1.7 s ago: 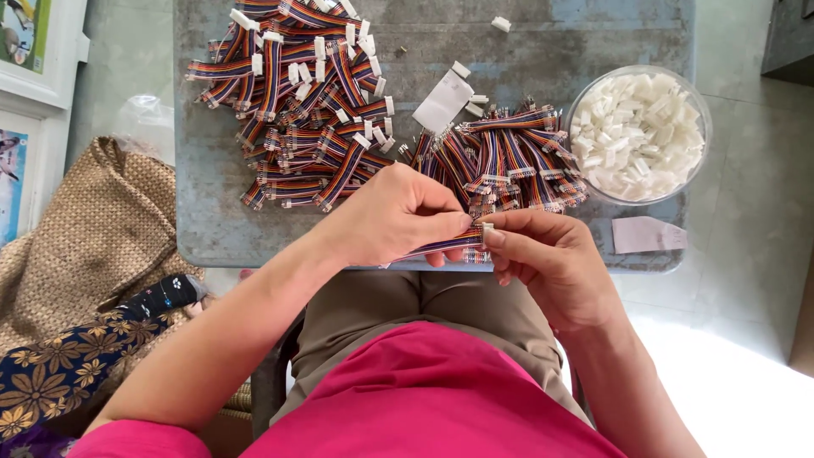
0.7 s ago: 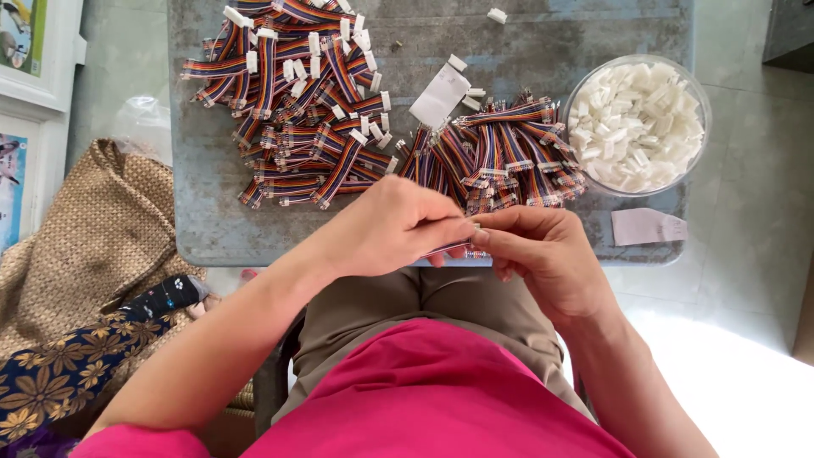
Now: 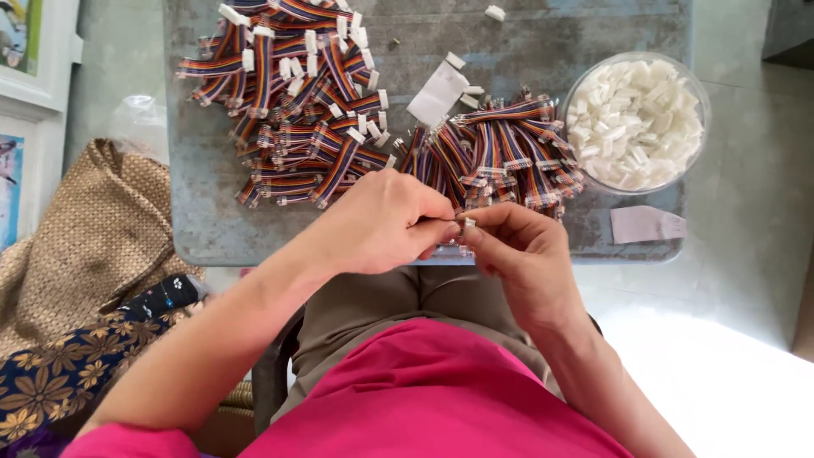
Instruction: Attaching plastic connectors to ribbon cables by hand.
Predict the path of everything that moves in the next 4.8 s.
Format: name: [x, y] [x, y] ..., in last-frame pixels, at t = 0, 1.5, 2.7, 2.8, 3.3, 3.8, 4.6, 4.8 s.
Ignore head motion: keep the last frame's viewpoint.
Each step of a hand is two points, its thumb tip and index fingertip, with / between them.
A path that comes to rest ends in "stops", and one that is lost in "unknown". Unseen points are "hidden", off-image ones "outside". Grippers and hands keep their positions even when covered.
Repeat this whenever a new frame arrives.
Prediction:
multicolored ribbon cable: hidden [505, 57] [459, 196] [462, 234] [451, 233] [445, 226] [441, 239] [442, 239]
handful of white connectors: hidden [678, 125] hidden hidden hidden [517, 228] [515, 241] [514, 244]
left hand: [449, 229]/[445, 249] [492, 81]/[498, 81] [485, 178]/[496, 192] [500, 209]/[505, 220] [483, 213]/[491, 220] [472, 233]/[481, 242] [467, 253]/[473, 260] [473, 256]/[477, 262]
right hand: [464, 235]/[464, 225] [720, 49]/[675, 91] [505, 214]/[494, 211] [516, 194]/[501, 192] [511, 181]/[487, 188] [504, 209]/[484, 185] [476, 260]/[464, 223] [482, 261]/[471, 219]

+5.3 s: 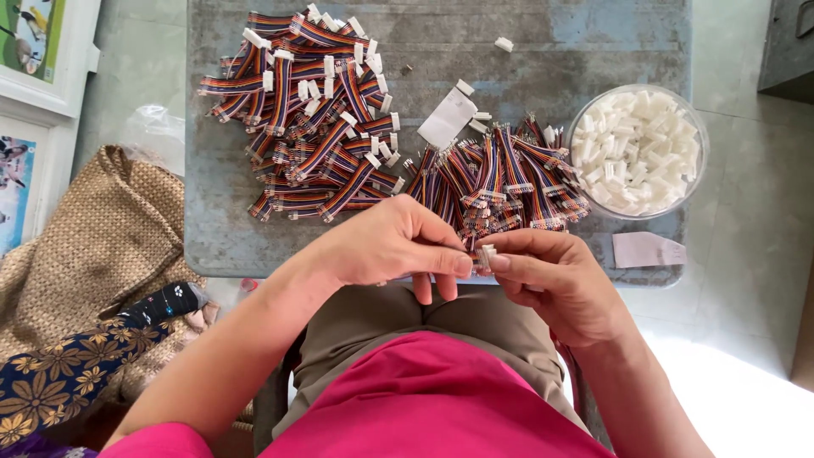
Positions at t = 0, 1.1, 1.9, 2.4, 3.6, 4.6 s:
multicolored ribbon cable: [439, 254] [444, 252] [438, 244] [445, 243] [442, 242] [417, 226]
white plastic connector: [488, 256] [484, 257] [480, 249] [478, 242] [476, 246] [450, 230]
handful of white connectors: hidden [529, 257] [523, 252] [520, 254] [527, 254] [503, 245]
left hand: [471, 270]/[470, 281] [462, 266]/[460, 277] [459, 260]/[470, 265] [462, 253]/[471, 265] [459, 253]/[464, 263] [433, 231]/[434, 234]
right hand: [496, 264]/[485, 243] [490, 264]/[485, 243] [487, 254]/[481, 238] [477, 252]/[480, 238] [472, 255]/[476, 235] [455, 238]/[458, 223]

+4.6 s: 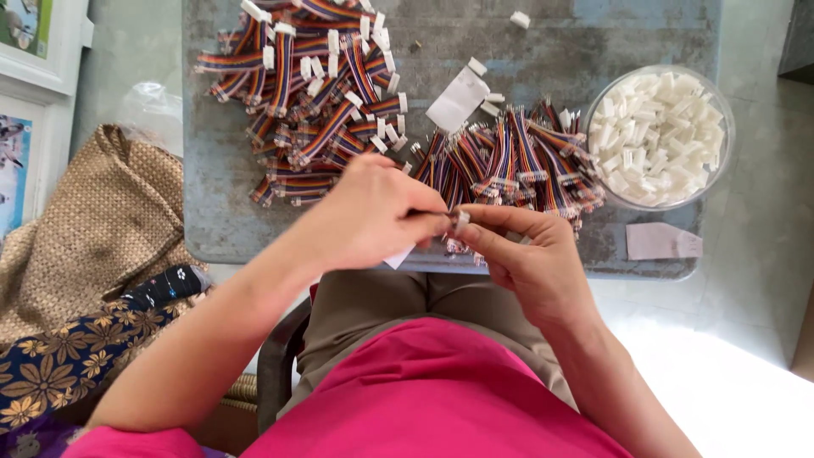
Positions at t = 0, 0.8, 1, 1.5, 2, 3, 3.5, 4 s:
multicolored ribbon cable: [426, 216] [362, 160] stops
white plastic connector: [460, 221] [394, 134] stops
handful of white connectors: [515, 237] [551, 246] [560, 249] [627, 241] [574, 252] [577, 248] [578, 245] hidden
multicolored ribbon cable: hidden [501, 165] [520, 176] [573, 183] [543, 184] [489, 259] [479, 271] [464, 252]
left hand: [441, 221]/[443, 224] [512, 206]/[482, 200] [517, 160]/[519, 186] [511, 187]/[525, 196] [547, 199]/[565, 192] [522, 240]/[530, 248] [519, 253]/[522, 260] [513, 236]/[516, 243]
right hand: [464, 229]/[468, 213] [526, 194]/[510, 200] [535, 209]/[521, 216] [592, 205]/[599, 224] [572, 223]/[549, 237] [542, 216]/[522, 211] [519, 215]/[508, 218] [523, 203]/[508, 210]

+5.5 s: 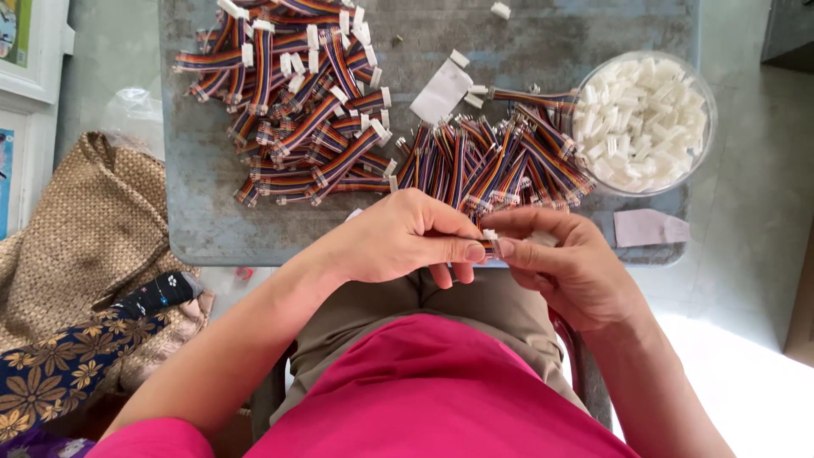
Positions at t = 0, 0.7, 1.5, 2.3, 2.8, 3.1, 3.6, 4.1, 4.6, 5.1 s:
handful of white connectors: [542, 239] hidden hidden [547, 262] [545, 253] [543, 247] [541, 238] [537, 239] [524, 242] hidden
multicolored ribbon cable: [452, 242] [430, 246] [437, 241] [435, 240] [430, 241] [430, 241] [438, 237] [447, 224] [439, 220] [386, 155]
white plastic connector: [491, 238] [495, 233] [497, 234] [500, 230] [495, 238] [493, 237] [489, 234] [486, 230] [473, 231] [425, 149]
left hand: [483, 255]/[482, 267] [475, 249]/[473, 258] [474, 242]/[474, 254] [472, 241]/[471, 255] [472, 247]/[470, 257] [466, 244]/[470, 253] [468, 243]/[479, 252] [473, 239]/[472, 257] [454, 229]/[448, 249] [415, 172]/[419, 178]
right hand: [498, 249]/[491, 221] [501, 240]/[492, 220] [508, 240]/[494, 221] [512, 239]/[494, 219] [501, 247]/[493, 223] [502, 245]/[492, 224] [490, 241]/[489, 225] [484, 243]/[488, 230] [468, 238]/[475, 224] [521, 195]/[512, 191]

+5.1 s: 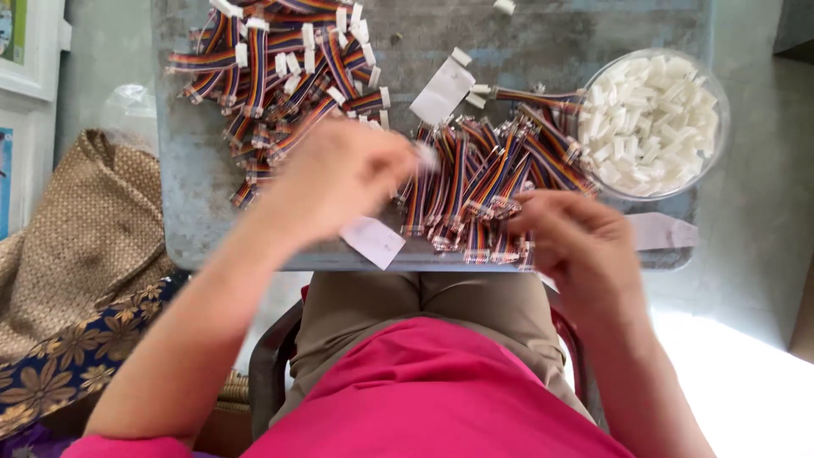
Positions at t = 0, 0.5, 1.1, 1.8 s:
handful of white connectors: hidden hidden [577, 242] [532, 280]
multicolored ribbon cable: [385, 163] [368, 148] stops
white plastic connector: [426, 156] [410, 139] stops
multicolored ribbon cable: hidden [562, 148] [569, 164] [517, 187]
left hand: [416, 179]/[420, 184] [527, 224]/[523, 182] [578, 198]/[582, 192] [528, 187]/[545, 195]
right hand: [525, 202]/[517, 198] [583, 182]/[593, 171] [577, 210]/[553, 215] [510, 245]/[510, 266]

